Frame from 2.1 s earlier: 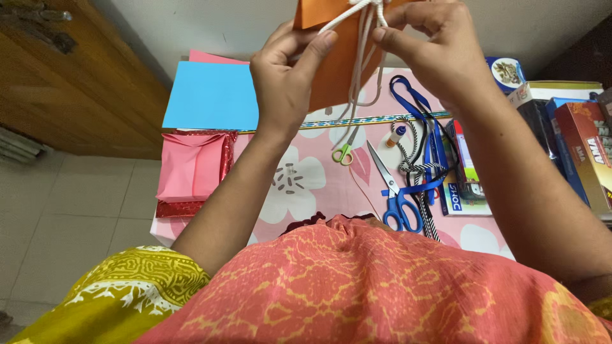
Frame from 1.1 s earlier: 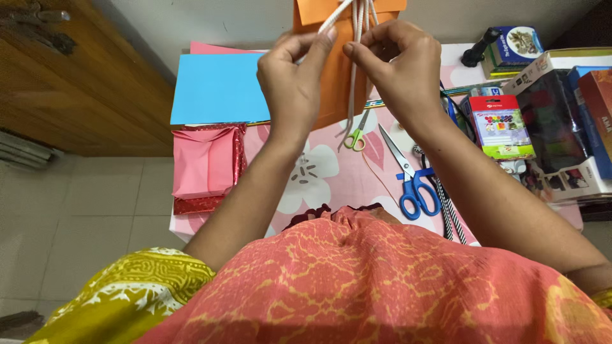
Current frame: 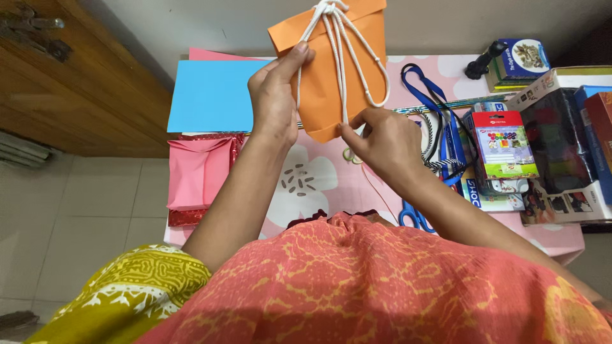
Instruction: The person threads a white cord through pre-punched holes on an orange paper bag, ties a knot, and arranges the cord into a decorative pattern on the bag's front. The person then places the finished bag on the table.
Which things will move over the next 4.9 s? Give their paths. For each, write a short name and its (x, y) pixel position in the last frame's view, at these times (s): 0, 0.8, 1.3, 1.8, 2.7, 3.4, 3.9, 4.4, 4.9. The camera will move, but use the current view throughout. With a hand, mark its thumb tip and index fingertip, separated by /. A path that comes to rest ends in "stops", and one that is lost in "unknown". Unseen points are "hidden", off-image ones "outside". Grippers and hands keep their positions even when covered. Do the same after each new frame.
orange paper bag: (337, 67) (334, 67) (349, 78) (363, 88) (360, 95) (361, 97) (356, 101) (353, 107) (344, 110)
white cord: (338, 53) (339, 57) (351, 64) (366, 76) (360, 83) (357, 86) (357, 88) (355, 94) (343, 98)
left hand: (300, 48)/(309, 53) (302, 44)/(308, 48) (319, 53)/(326, 61) (349, 86)/(347, 105) (356, 43)/(348, 32) (345, 65)/(340, 56) (330, 65)/(344, 72) (327, 74)/(340, 77) (260, 84)/(313, 99)
right hand: (343, 129)/(355, 131) (359, 135)/(367, 141) (383, 62)/(408, 20) (387, 48)/(388, 40) (381, 58)/(380, 48) (378, 59)/(376, 52) (382, 56)/(377, 54) (397, 41)/(391, 49) (386, 57)/(381, 60)

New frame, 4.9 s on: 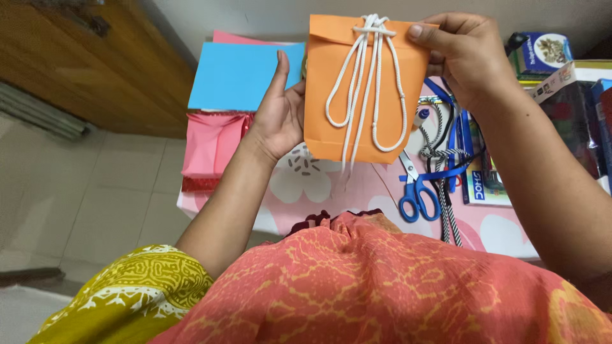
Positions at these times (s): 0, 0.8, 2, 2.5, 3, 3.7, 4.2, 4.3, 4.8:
orange paper bag: (365, 88) (330, 98) (266, 137) (266, 145) (245, 136) (198, 147) stops
white cord: (365, 75) (330, 88) (264, 131) (263, 140) (246, 126) (199, 137) stops
left hand: (278, 54)/(334, 73) (267, 102)/(301, 111) (250, 143)/(249, 144) (244, 149)/(241, 152) (249, 107)/(245, 104) (300, 106)/(294, 97) (305, 111)/(301, 93) (305, 112)/(302, 93) (306, 112)/(299, 88)
right hand: (420, 28)/(413, 32) (386, 47)/(380, 52) (315, 125)/(312, 120) (310, 136)/(309, 136) (329, 133)/(327, 136) (347, 120)/(344, 124) stops

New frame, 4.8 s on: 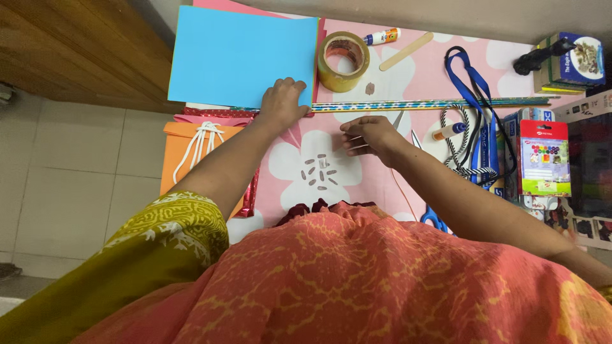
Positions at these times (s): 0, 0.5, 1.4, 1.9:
blue paper sheet: (245, 58) (246, 57) (257, 59) (261, 63)
left hand: (308, 114)/(302, 89) (304, 102)/(299, 99) (317, 84)/(314, 84) (319, 88)/(319, 81)
right hand: (348, 127)/(344, 131) (349, 127)/(344, 131) (334, 69)/(321, 77) (364, 51)/(314, 77)

